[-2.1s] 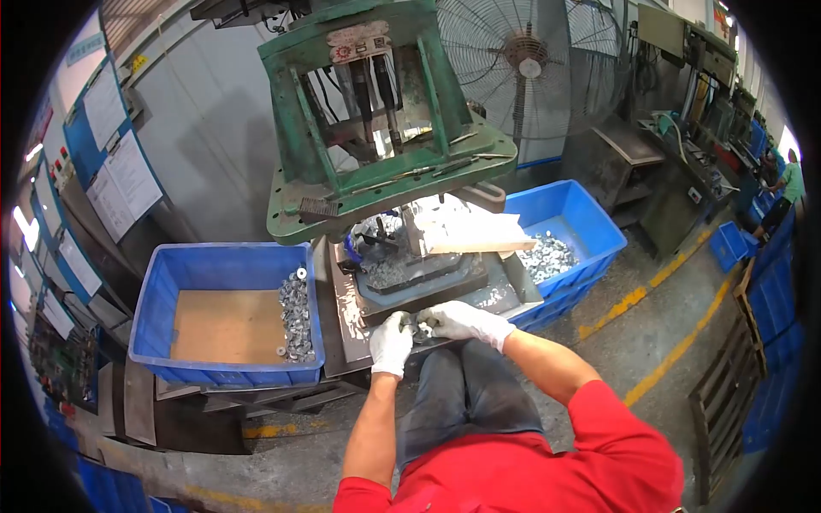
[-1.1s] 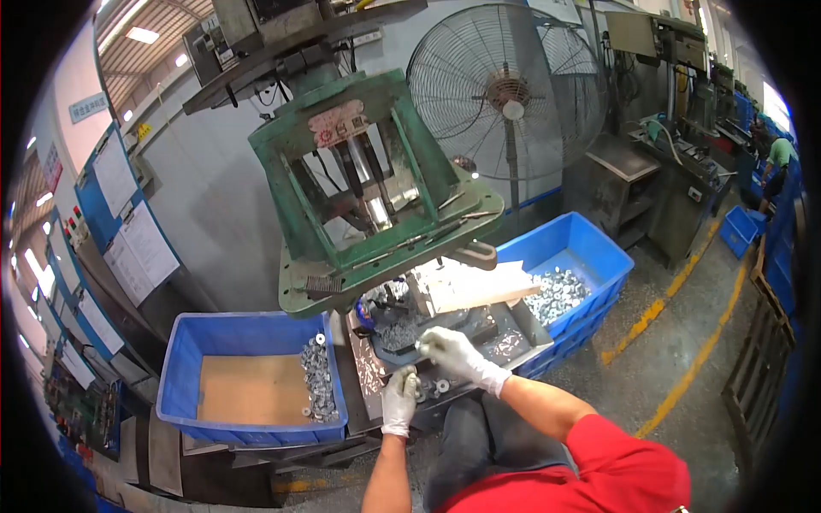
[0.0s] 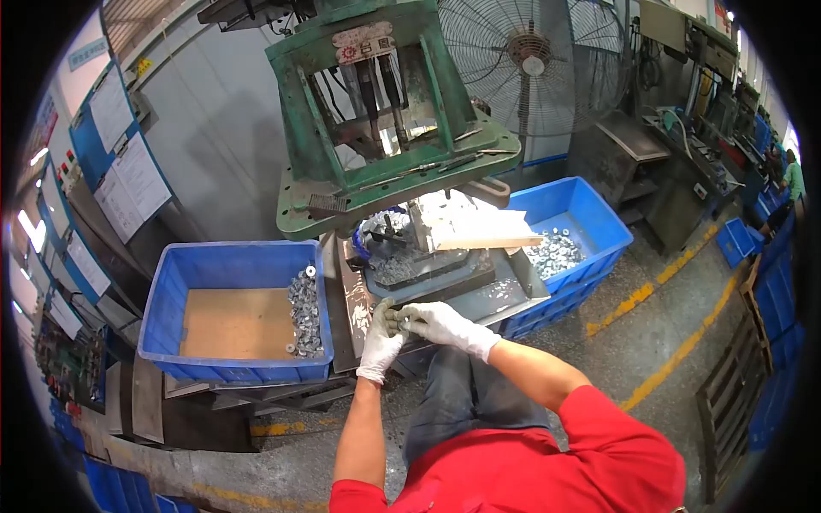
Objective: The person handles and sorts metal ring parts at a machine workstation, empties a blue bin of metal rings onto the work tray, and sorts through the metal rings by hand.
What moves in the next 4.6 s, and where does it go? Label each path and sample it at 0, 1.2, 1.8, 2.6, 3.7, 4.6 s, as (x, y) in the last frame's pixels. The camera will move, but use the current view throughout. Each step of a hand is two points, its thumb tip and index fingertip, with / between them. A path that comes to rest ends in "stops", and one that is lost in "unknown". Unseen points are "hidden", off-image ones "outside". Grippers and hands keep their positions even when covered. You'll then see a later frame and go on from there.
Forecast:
small metal ring: (402, 324) (427, 204) hidden hidden hidden hidden
small metal ring: hidden hidden (408, 312) (426, 225) hidden hidden
small metal ring: hidden hidden hidden (426, 325) (422, 306) (424, 204)
left hand: (406, 334)/(391, 299) (420, 331)/(416, 329) (405, 325)/(400, 298) (428, 328)/(429, 319) (415, 322)/(413, 293) (429, 315)/(426, 315)
right hand: (407, 327)/(401, 315) (426, 215)/(427, 204) (416, 321)/(413, 307) (431, 227)/(431, 219) (423, 313)/(423, 304) (423, 207)/(422, 203)

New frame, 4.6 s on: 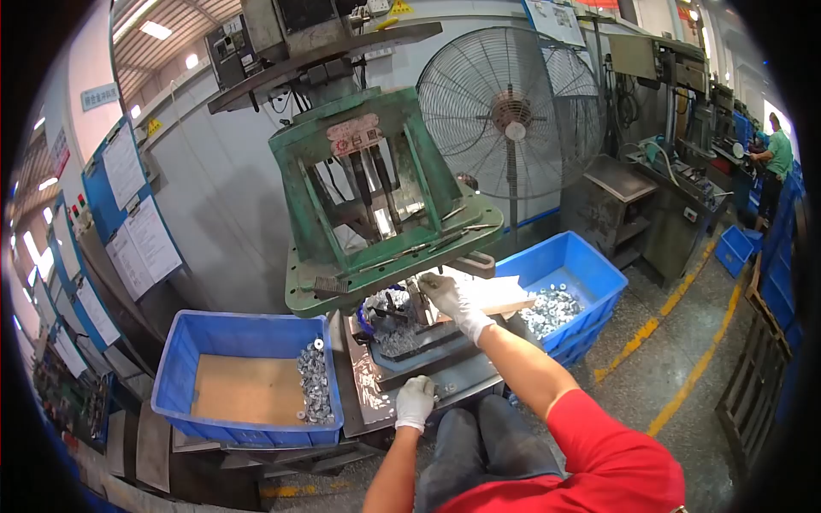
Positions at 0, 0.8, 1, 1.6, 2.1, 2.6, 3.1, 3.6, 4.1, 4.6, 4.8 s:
small metal ring: hidden (421, 377) (433, 322) (424, 293) (427, 287) hidden hidden hidden hidden hidden hidden
small metal ring: hidden hidden hidden hidden (421, 381) (419, 376) (431, 292) (422, 284) hidden hidden hidden
small metal ring: hidden hidden hidden hidden hidden hidden hidden hidden (428, 373) (428, 367) (439, 306)
left hand: (432, 381)/(430, 382) (416, 375)/(428, 378) (430, 387)/(435, 379) (436, 394)/(437, 385) (428, 383)/(424, 381) (419, 382)/(414, 365) (454, 387)/(448, 380) (456, 386)/(453, 378) (432, 375)/(431, 373) (429, 380)/(422, 363) (432, 378)/(425, 360)
right hand: (419, 283)/(419, 280) (423, 380)/(431, 374) (435, 323)/(433, 328) (424, 299)/(422, 291) (429, 298)/(430, 292) (423, 384)/(425, 379) (433, 296)/(433, 290) (419, 287)/(420, 284) (438, 362)/(434, 353) (435, 370)/(434, 361) (438, 315)/(437, 312)

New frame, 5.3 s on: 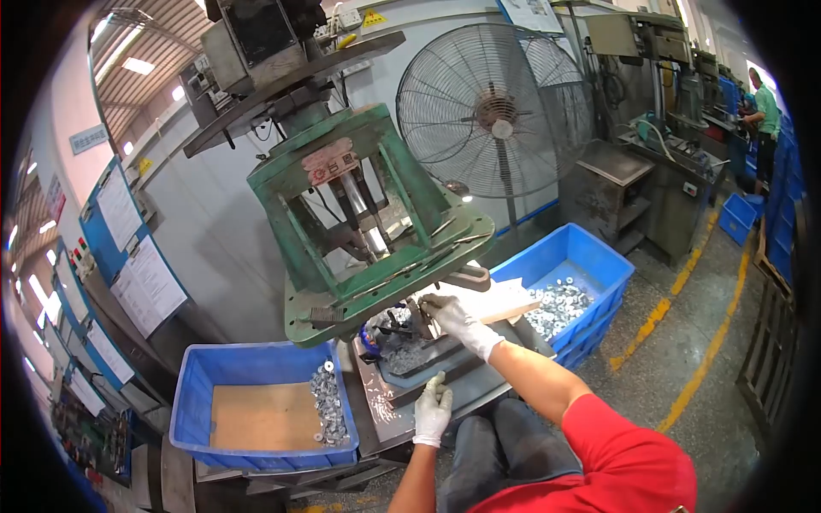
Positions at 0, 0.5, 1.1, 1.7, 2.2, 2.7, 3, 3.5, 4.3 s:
blue plastic bin with cardboard liner: (263, 405) (263, 405) (263, 405) (262, 405) (228, 362) (231, 336) (232, 326) (241, 311) (230, 300)
pile of metal rings: (328, 405) (328, 405) (328, 405) (328, 405) (297, 392) (293, 377) (292, 370) (299, 385) (306, 421)
left hand: (448, 392)/(441, 375) (443, 390)/(435, 375) (200, 455)/(177, 466) (192, 434)/(173, 425) (165, 370)/(123, 348) (212, 333)/(162, 286) (222, 323)/(175, 275) (231, 321)/(199, 265) (233, 325)/(193, 270)
right hand: (423, 307)/(422, 300) (434, 347)/(430, 337) (375, 439)/(369, 431) (326, 455)/(319, 440) (325, 449)/(322, 432) (353, 448)/(336, 434) (307, 412)/(299, 409) (287, 416)/(277, 405) (272, 377)/(271, 364)

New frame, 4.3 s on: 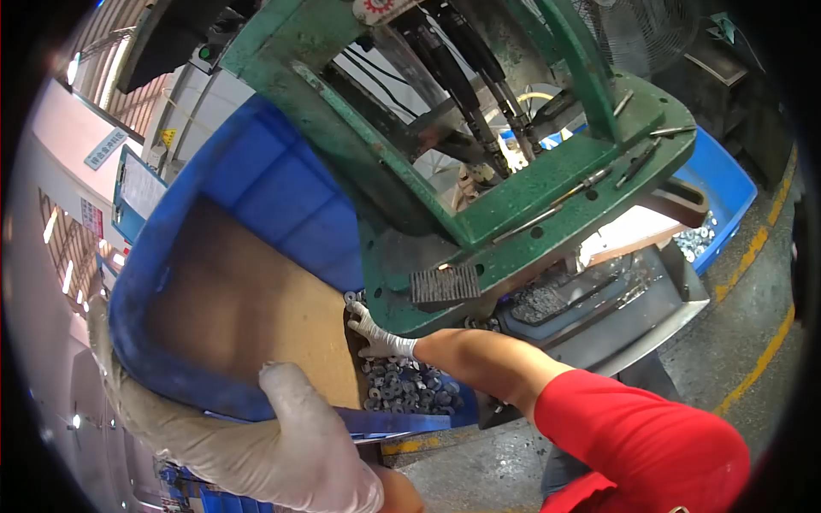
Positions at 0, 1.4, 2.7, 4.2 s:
blue plastic bin with cardboard liner: (263, 282) (275, 322) (302, 350) (349, 383)
pile of metal rings: (404, 374) (425, 351) (458, 361) (520, 414)
left hand: (248, 385)/(113, 323) (214, 412)/(110, 377) (204, 413)/(155, 410) (492, 347)/(491, 335)
right hand: (358, 338)/(354, 321) (431, 368)/(426, 356) (472, 397)/(471, 391) (577, 378)/(567, 350)

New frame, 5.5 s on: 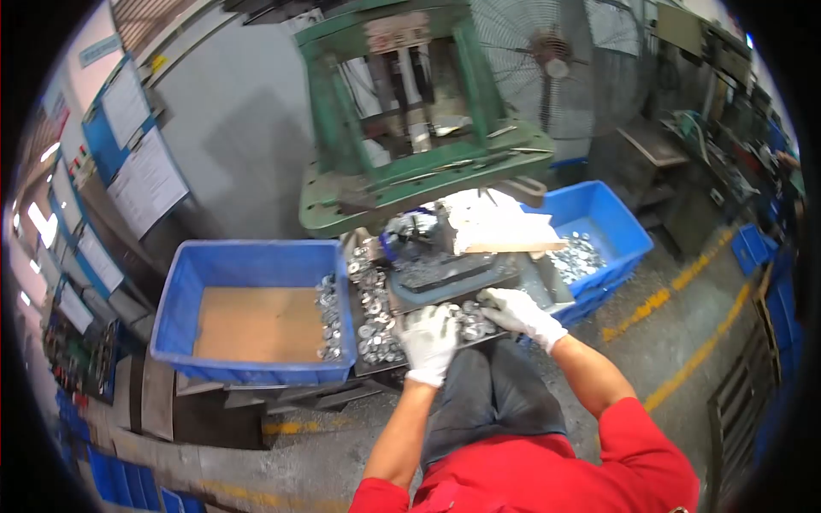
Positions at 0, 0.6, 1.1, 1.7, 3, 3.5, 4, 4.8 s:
pile of metal rings: (400, 331) (443, 315) stops
small metal ring: hidden hidden (450, 300) (475, 229) (461, 223) (458, 220) hidden hidden
left hand: (453, 319)/(448, 310) (449, 330)/(446, 310) (447, 303)/(447, 296) (427, 321)/(425, 304) (428, 338)/(425, 332) (378, 345)/(371, 332) (394, 342)/(387, 329) (457, 321)/(449, 302)
right hand: (484, 309)/(485, 298) (480, 315)/(481, 307) (455, 310)/(455, 296) (475, 237)/(474, 233) (462, 229)/(460, 223) (457, 230)/(456, 219) (470, 240)/(471, 242) (504, 323)/(501, 318)

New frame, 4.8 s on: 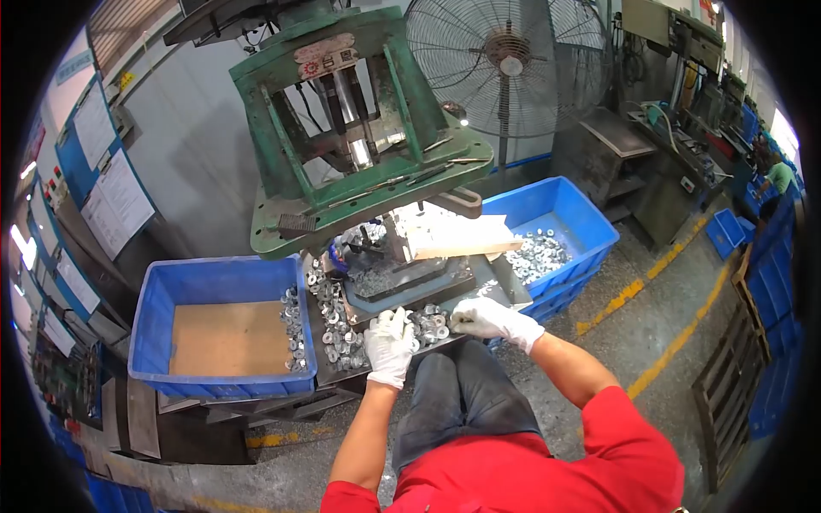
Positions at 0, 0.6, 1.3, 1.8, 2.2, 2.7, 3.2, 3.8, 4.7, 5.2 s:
small metal ring: (455, 321) (450, 291) (413, 241) (404, 218) hidden hidden hidden hidden hidden hidden
small metal ring: hidden hidden hidden hidden (388, 312) (424, 288) (404, 234) hidden hidden hidden
small metal ring: hidden hidden hidden hidden hidden hidden hidden (392, 317) (405, 233) (398, 215)
left hand: (410, 328)/(402, 310) (412, 320)/(410, 318) (394, 310)/(399, 306) (381, 316)/(387, 315) (381, 318)/(389, 314) (346, 360)/(335, 350) (347, 353)/(346, 351) (365, 357)/(361, 349) (361, 364)/(365, 350) (353, 361)/(357, 350)
right hand: (458, 329)/(455, 323) (448, 299)/(447, 293) (413, 249)/(416, 235) (402, 221)/(405, 216) (395, 320)/(390, 304) (425, 294)/(424, 290) (402, 240)/(402, 232) (394, 323)/(395, 315) (405, 239)/(402, 231) (398, 219)/(398, 212)

